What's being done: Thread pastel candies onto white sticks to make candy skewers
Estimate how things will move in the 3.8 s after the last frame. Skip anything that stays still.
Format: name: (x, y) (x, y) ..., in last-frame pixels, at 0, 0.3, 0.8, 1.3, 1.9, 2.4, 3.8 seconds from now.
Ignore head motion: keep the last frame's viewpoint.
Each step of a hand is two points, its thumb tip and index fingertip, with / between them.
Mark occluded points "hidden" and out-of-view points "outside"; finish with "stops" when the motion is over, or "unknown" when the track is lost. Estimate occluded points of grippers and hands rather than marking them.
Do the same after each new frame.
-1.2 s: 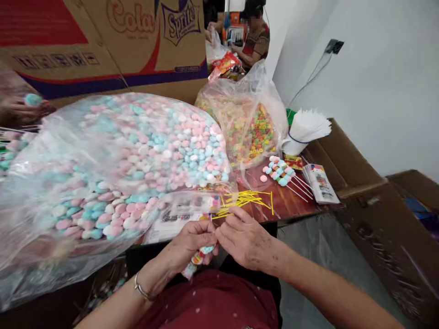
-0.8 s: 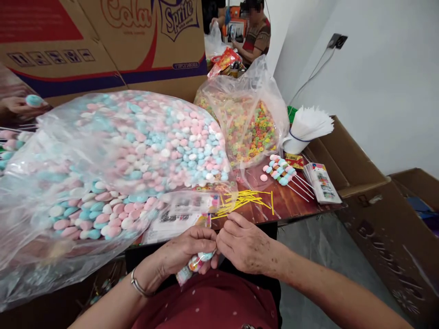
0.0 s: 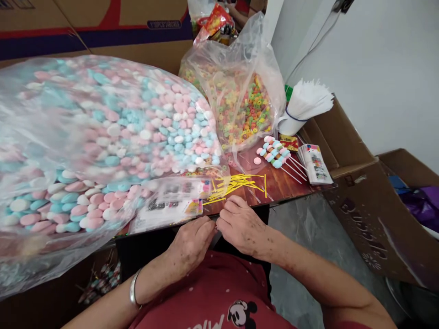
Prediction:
wrapped candy skewer: (204, 239) (197, 232) (196, 232) (197, 234) (193, 228) (206, 222) (191, 232)
left hand: (213, 229)/(214, 239) (206, 216)/(205, 229) (206, 217)/(204, 228) (209, 216)/(206, 228) (203, 213)/(200, 222) (216, 206)/(215, 215) (215, 225)/(216, 225)
right hand: (218, 225)/(223, 230) (254, 180)/(252, 182) (249, 180)/(248, 182) (238, 175)/(230, 172) (252, 173)/(247, 177) (221, 192)/(217, 197) (209, 220)/(207, 221)

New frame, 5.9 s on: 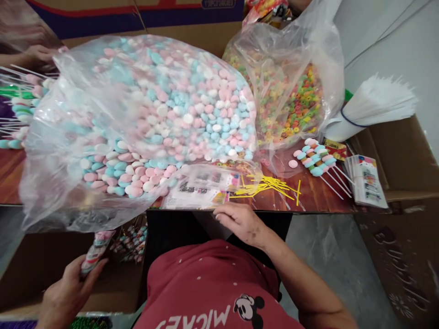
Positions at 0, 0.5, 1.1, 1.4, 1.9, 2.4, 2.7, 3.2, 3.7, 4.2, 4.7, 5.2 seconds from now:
clear printed candy wrapper: hidden (207, 187) (207, 187) (207, 187) (207, 187) (207, 187) (207, 187) (215, 185) (215, 184) (228, 204) (237, 215) (233, 222)
right hand: (216, 216)/(211, 218) (227, 179)/(225, 167) (225, 182)/(224, 183) (224, 182)/(224, 185) (235, 175)/(225, 174) (227, 180)/(225, 179) (225, 181)/(222, 184) (226, 180)/(225, 180) (230, 184)/(225, 181) (239, 203)/(237, 210) (245, 208)/(247, 217) (246, 209)/(255, 223)

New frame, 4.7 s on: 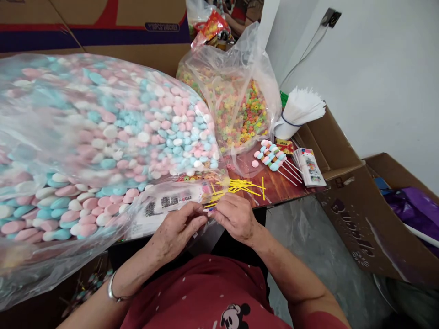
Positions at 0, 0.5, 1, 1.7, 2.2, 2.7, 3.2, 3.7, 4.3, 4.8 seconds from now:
pastel candy skewer: (270, 163) (270, 163) (270, 163) (269, 165) (231, 195) (230, 206) (225, 209) (227, 206) (229, 200) (230, 197)
clear printed candy wrapper: (200, 222) (197, 229) (194, 229) (175, 228) (167, 236) (165, 236) (159, 239) (163, 233) (172, 229) (175, 227)
left hand: (203, 216)/(205, 219) (205, 218)/(204, 229) (198, 221)/(202, 224) (191, 216)/(189, 220) (193, 219)/(184, 221) (195, 223)/(185, 225) (189, 230)/(180, 230) (187, 221)/(180, 228) (187, 222)/(185, 227) (186, 224)/(191, 227)
right hand: (211, 213)/(217, 221) (212, 214)/(224, 224) (273, 176)/(269, 171) (284, 177)/(278, 175) (259, 197)/(250, 194) (257, 200)/(249, 201) (251, 199)/(246, 204) (252, 196)/(249, 198) (255, 194)/(250, 194) (256, 193)/(252, 194)

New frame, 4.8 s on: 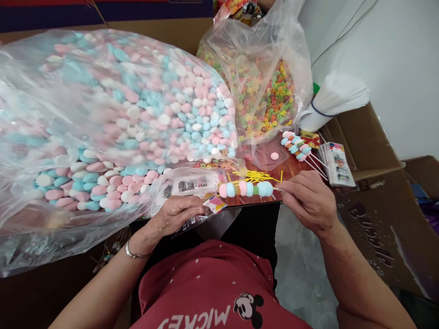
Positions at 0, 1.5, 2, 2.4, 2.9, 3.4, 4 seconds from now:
pastel candy skewer: (249, 189) (243, 205) (244, 203) (243, 199) (238, 197) (240, 202) (237, 201)
clear printed candy wrapper: (199, 213) (200, 219) (196, 223) (195, 217) (198, 216) stops
left hand: (204, 211)/(208, 214) (210, 212)/(207, 218) (206, 215)/(202, 218) (201, 210)/(199, 213) (204, 211)/(202, 214) (203, 210)/(207, 209) (204, 208)/(200, 211)
right hand: (280, 188)/(274, 189) (274, 198)/(269, 199) (274, 194)/(269, 194) (273, 192)/(268, 193) (271, 195)/(265, 196) (269, 193)/(267, 198) (266, 193)/(264, 197)

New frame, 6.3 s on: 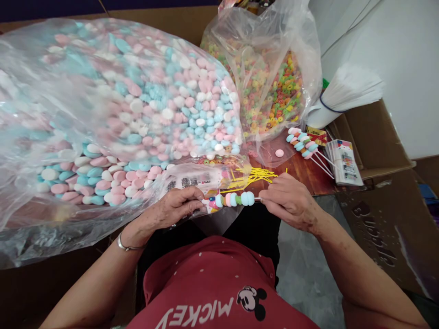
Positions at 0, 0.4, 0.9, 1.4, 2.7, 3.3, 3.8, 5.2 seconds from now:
pastel candy skewer: (233, 199) (232, 199) (231, 193) (225, 195) (226, 191) (225, 193) (221, 194) (230, 170)
clear printed candy wrapper: (198, 208) (195, 203) (191, 199) (189, 203) (187, 214) (189, 216) (187, 215) (203, 217)
left hand: (202, 202)/(202, 206) (203, 198)/(203, 201) (197, 195)/(198, 198) (197, 195)/(200, 197) (208, 207)/(209, 196) (203, 191)/(208, 187) (205, 194)/(209, 191) (211, 207)/(209, 211)
right hand: (263, 196)/(263, 204) (263, 197)/(258, 201) (261, 194)/(255, 195) (257, 193)/(252, 197) (254, 190)/(249, 195) (249, 197)/(244, 198) (245, 197)/(240, 198) (219, 196)/(217, 197)

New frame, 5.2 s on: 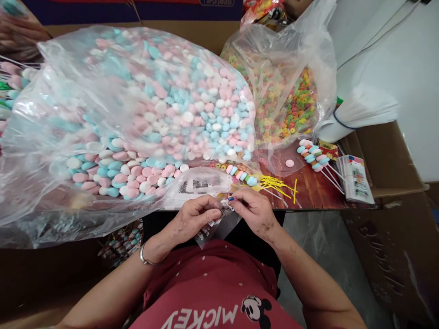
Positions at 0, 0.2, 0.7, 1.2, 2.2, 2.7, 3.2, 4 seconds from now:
pastel candy skewer: (244, 177) (244, 177) (244, 177) (244, 177) (244, 177) (243, 176) (253, 182) (244, 193)
clear printed candy wrapper: (213, 219) (216, 213) (215, 207) (217, 207) (211, 202) (207, 201) stops
left hand: (222, 211)/(219, 215) (220, 211)/(215, 216) (217, 209)/(213, 214) (217, 210)/(213, 214) (206, 203)/(213, 202) (202, 202)/(208, 203) (202, 200)/(205, 204) (206, 201)/(203, 208)
right hand: (230, 201)/(229, 202) (232, 201)/(235, 187) (235, 200)/(232, 193) (232, 207)/(229, 207) (235, 228)/(225, 209) (263, 188)/(261, 188) (283, 192)/(274, 187) (278, 198)/(270, 195)

